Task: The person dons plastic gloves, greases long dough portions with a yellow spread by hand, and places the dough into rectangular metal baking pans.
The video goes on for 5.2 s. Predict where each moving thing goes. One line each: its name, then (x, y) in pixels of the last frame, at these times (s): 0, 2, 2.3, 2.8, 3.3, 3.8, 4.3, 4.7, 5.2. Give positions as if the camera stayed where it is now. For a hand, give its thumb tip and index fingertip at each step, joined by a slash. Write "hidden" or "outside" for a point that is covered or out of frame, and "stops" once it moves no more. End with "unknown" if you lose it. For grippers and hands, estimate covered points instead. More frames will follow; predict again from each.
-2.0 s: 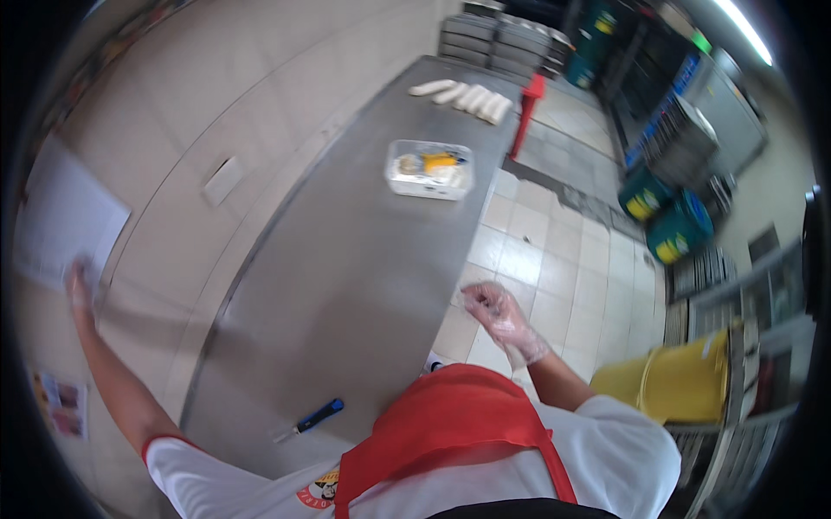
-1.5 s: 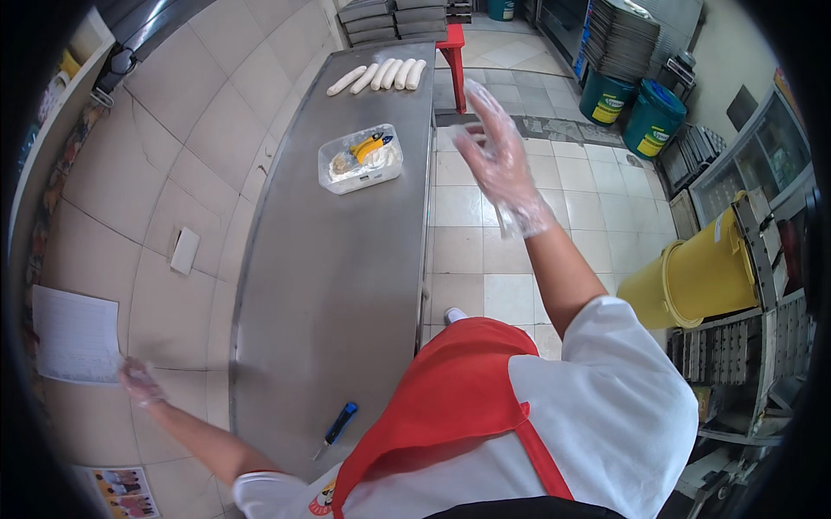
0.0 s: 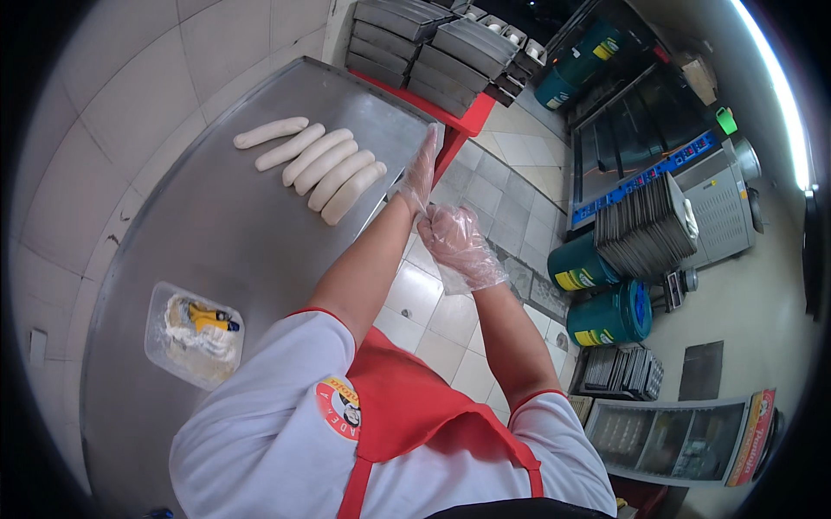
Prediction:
three-compartment metal loaf pan: hidden (365, 265) (464, 231) (548, 93) (502, 39) (498, 22) (488, 21) (479, 25) (479, 25)
three-compartment metal loaf pan: hidden hidden hidden (343, 349) (385, 385) (366, 68) outside outside outside
left hand: (434, 135)/(448, 141) (301, 341)/(297, 338) (288, 315)/(287, 313) (376, 359)/(376, 358) (393, 393)/(393, 391) (352, 179)/(355, 187) (379, 5)/(375, 9) (384, 0)/(377, 11) (477, 92)/(469, 102)
right hand: (426, 224)/(434, 230) (377, 251)/(374, 257) (509, 239)/(504, 245) (564, 140)/(551, 135) (500, 42)/(486, 50) (481, 84)/(472, 87) (479, 42)/(486, 44) (492, 39)/(495, 27) (453, 41)/(426, 40)

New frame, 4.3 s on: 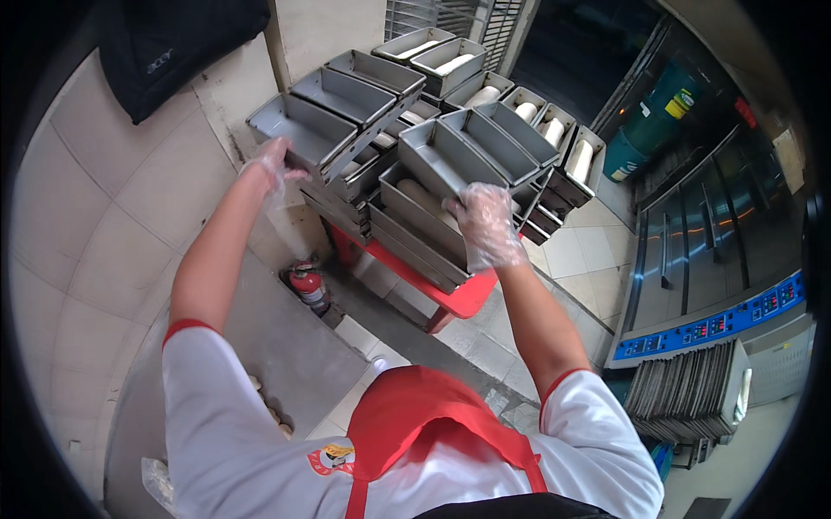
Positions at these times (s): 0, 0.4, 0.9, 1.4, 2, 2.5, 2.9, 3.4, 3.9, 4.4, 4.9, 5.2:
three-compartment metal loaf pan: (476, 152) (466, 169) stops
three-compartment metal loaf pan: (338, 106) (366, 109) stops
left hand: (296, 143)/(297, 147) (292, 141)/(298, 151) (382, 391)/(382, 388) (247, 503)/(253, 494) (193, 512)/(211, 510) (135, 505)/(131, 479) (134, 505)/(121, 477) outside/(147, 502) outside (134, 491)/(133, 467) (185, 399)/(166, 391) (231, 331)/(206, 326)
right hand: (452, 209)/(468, 209) (452, 239)/(462, 201) (305, 336)/(279, 314) (171, 489)/(165, 480) (184, 491)/(183, 487) outside/(152, 514) outside/(123, 507) outside outside/(164, 506) (195, 477)/(201, 457) (267, 474)/(244, 449) (285, 377)/(263, 347)

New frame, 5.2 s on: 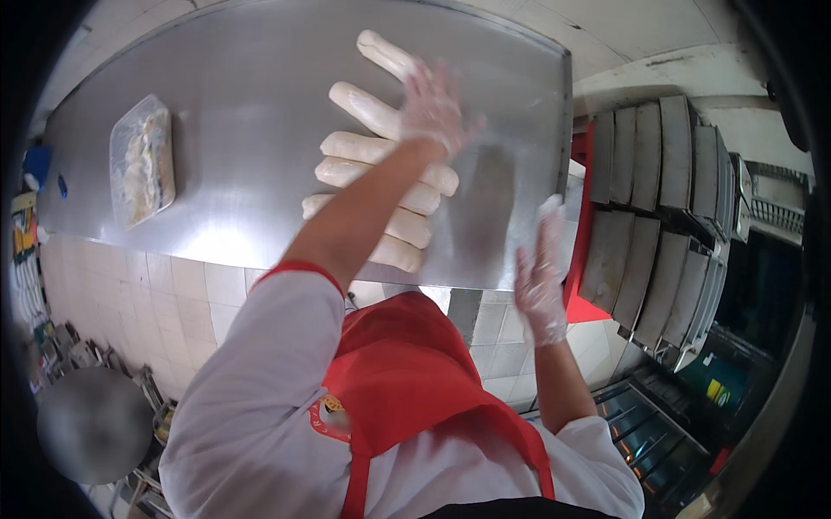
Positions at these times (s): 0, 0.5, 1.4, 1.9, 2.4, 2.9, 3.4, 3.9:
long dough log: (377, 249) (377, 249) (496, 289) (502, 282) (499, 274) (736, 335) (706, 292) hidden
left hand: (479, 114)/(454, 71) (252, 238)/(243, 214) (467, 292)/(465, 258) (450, 302)/(443, 265) (458, 277)/(472, 241) (729, 307)/(747, 296) (707, 258)/(704, 263) (621, 180)/(634, 150)
right hand: (519, 248)/(549, 209) (285, 283)/(269, 238) (490, 282)/(490, 254) (501, 280)/(498, 258) (494, 276)/(501, 252) (724, 356)/(726, 338) (694, 310)/(693, 304) (727, 374)/(735, 359)

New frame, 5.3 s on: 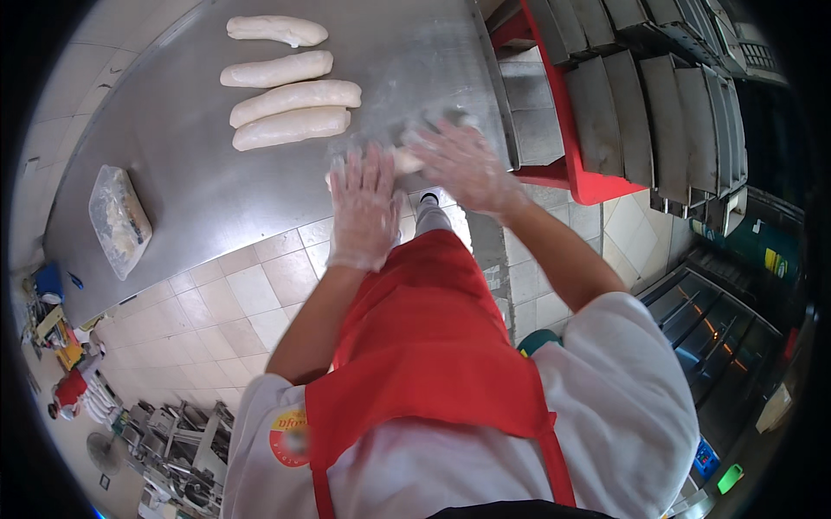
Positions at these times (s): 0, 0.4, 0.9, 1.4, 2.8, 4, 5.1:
long dough log: (405, 160) (409, 161) (619, 115) (726, 136) hidden hidden (730, 146)
long dough log: (292, 127) (292, 127) (292, 127) hidden (386, 187) (416, 171) (719, 134)
left hand: (391, 188)/(375, 146) (330, 194)/(317, 171) (564, 63)/(562, 63) (707, 92)/(713, 102) (394, 171)/(363, 120) (361, 210)/(343, 177) (684, 80)/(685, 84)
right hand: (434, 157)/(422, 128) (388, 186)/(366, 160) (644, 164)/(627, 123) (723, 163)/(725, 151) (389, 145)/(384, 113) (376, 205)/(357, 175) (706, 157)/(707, 151)

